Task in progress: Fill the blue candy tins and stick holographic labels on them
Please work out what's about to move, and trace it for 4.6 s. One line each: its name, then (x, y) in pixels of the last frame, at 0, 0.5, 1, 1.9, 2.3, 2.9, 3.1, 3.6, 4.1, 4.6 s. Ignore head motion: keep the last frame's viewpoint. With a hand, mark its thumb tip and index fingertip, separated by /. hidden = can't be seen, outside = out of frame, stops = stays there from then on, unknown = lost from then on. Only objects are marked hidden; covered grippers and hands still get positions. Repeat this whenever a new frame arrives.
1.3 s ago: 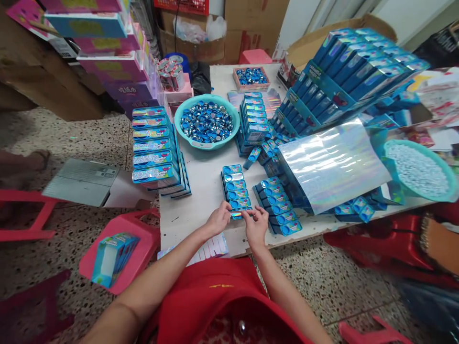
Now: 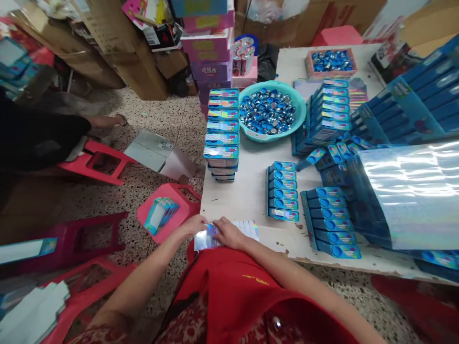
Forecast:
holographic label sheet: (224, 235) (222, 233) (237, 232) (237, 232) (237, 232) (222, 235) (224, 234) (234, 233) stops
holographic label: hidden hidden (259, 212) (281, 200) hidden hidden hidden hidden hidden hidden
holographic label: hidden hidden hidden hidden hidden hidden hidden (250, 213) (280, 190) (281, 189)
left hand: (206, 228)/(207, 230) (206, 226)/(208, 227) (258, 214)/(255, 219) (268, 206)/(270, 201) (220, 213)/(217, 217) (203, 226)/(203, 228) (203, 225)/(204, 227) (247, 215)/(245, 218) (273, 188)/(275, 185) (265, 198)/(269, 188)
right hand: (216, 235)/(212, 225) (216, 233)/(214, 233) (264, 210)/(265, 214) (290, 199)/(294, 199) (273, 208)/(274, 200) (211, 243)/(206, 234) (211, 234)/(210, 233) (254, 210)/(256, 215) (290, 190)/(290, 192) (289, 188)/(296, 185)

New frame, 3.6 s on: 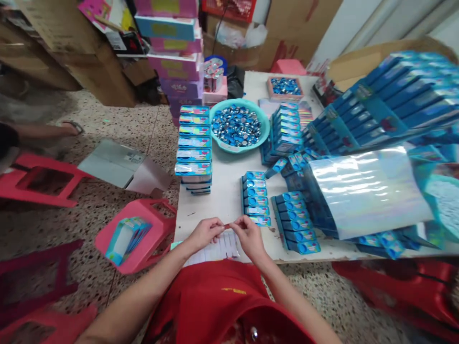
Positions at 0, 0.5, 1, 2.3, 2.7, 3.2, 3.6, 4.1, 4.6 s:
holographic label: (227, 226) (254, 199) (254, 198) hidden hidden hidden hidden hidden hidden
holographic label: hidden hidden hidden hidden hidden hidden hidden (230, 214) (255, 190)
left hand: (224, 228)/(223, 231) (247, 198)/(249, 195) (241, 208)/(244, 197) (178, 245)/(178, 247) (178, 245)/(177, 247) (177, 246)/(177, 248) (178, 244)/(178, 246) (227, 215)/(225, 221) (248, 190)/(247, 186)
right hand: (231, 222)/(234, 227) (262, 198)/(262, 200) (261, 197)/(267, 193) (186, 259)/(182, 255) (183, 267)/(179, 245) (183, 269)/(177, 246) (184, 251)/(184, 252) (237, 209)/(237, 212) (260, 188)/(260, 190)

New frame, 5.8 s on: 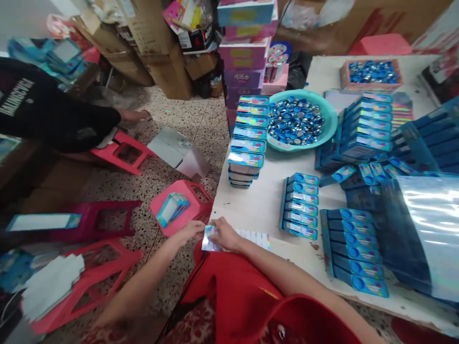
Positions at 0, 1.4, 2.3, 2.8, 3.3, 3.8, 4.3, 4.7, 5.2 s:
holographic label sheet: (235, 240) (235, 240) (249, 237) (249, 237) (249, 237) (242, 247) (240, 308) outside outside
left hand: (210, 227)/(205, 232) (211, 225)/(208, 228) (291, 186)/(292, 184) (293, 182)/(291, 181) (278, 198)/(282, 193) (226, 233)/(222, 238) (203, 333)/(218, 325) (230, 266)/(221, 238) (273, 298)/(259, 285)
right hand: (213, 235)/(210, 223) (212, 236)/(209, 234) (307, 188)/(306, 190) (309, 183)/(314, 183) (322, 190)/(325, 187) (274, 238)/(266, 259) (271, 262)/(269, 240) (301, 288)/(291, 252) (368, 343)/(351, 302)

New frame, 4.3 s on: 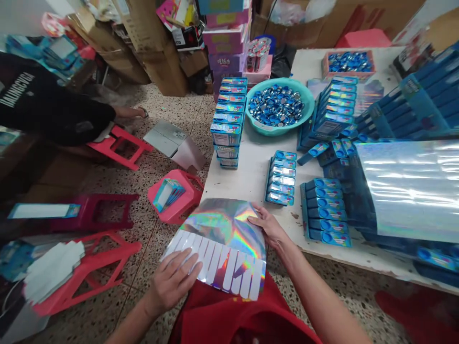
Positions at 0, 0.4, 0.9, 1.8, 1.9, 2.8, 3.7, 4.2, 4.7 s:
holographic label sheet: (219, 245) (261, 258) (284, 276) (293, 292) (287, 284) (310, 309) (303, 331) (259, 273) (239, 237)
left hand: (190, 271)/(203, 265) (215, 224)/(209, 207) (248, 240)/(239, 236) (253, 270)/(248, 240) (253, 266)/(245, 239) (257, 274)/(250, 243) (267, 276)/(263, 277) (229, 242)/(226, 242) (217, 216)/(216, 219)
right hand: (249, 217)/(250, 205) (269, 229)/(265, 207) (320, 265)/(313, 243) (334, 278)/(325, 264) unknown

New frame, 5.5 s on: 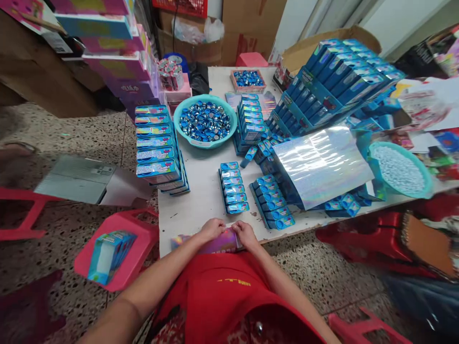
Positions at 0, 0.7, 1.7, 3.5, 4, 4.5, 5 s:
tray of blue candy tins: (234, 187) (234, 187) (234, 187) (235, 190) (218, 188) (211, 187) (212, 186)
left hand: (225, 229)/(226, 232) (223, 227)/(225, 229) (227, 185)/(228, 186) unknown
right hand: (234, 224)/(233, 229) (230, 236)/(225, 226) (235, 182)/(236, 185) (241, 176)/(234, 174) (223, 172)/(219, 170) (213, 137)/(211, 142) (223, 127)/(223, 129)

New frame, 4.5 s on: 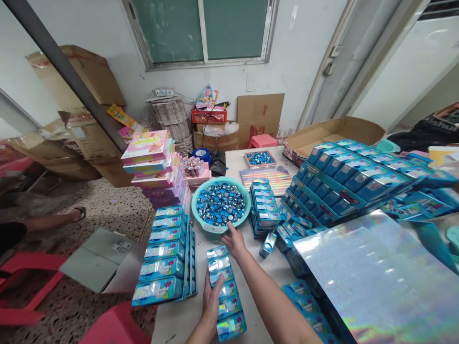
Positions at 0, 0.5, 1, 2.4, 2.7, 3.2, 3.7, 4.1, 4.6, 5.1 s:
tray of blue candy tins: (225, 291) (225, 292) (220, 273) (207, 256) stops
tray of blue candy tins: (310, 311) (310, 311) (310, 311) (303, 341) (279, 329) stops
teal bowl of blue and silver pieces: (221, 204) (226, 198) stops
left hand: (221, 273)/(214, 264) (221, 271)/(212, 263) (210, 301)/(213, 293) (271, 278)/(273, 276) (238, 341)/(236, 341) outside outside outside outside outside
right hand: (228, 222)/(227, 225) (239, 210)/(240, 209) (223, 294)/(230, 272) outside outside outside outside outside outside outside

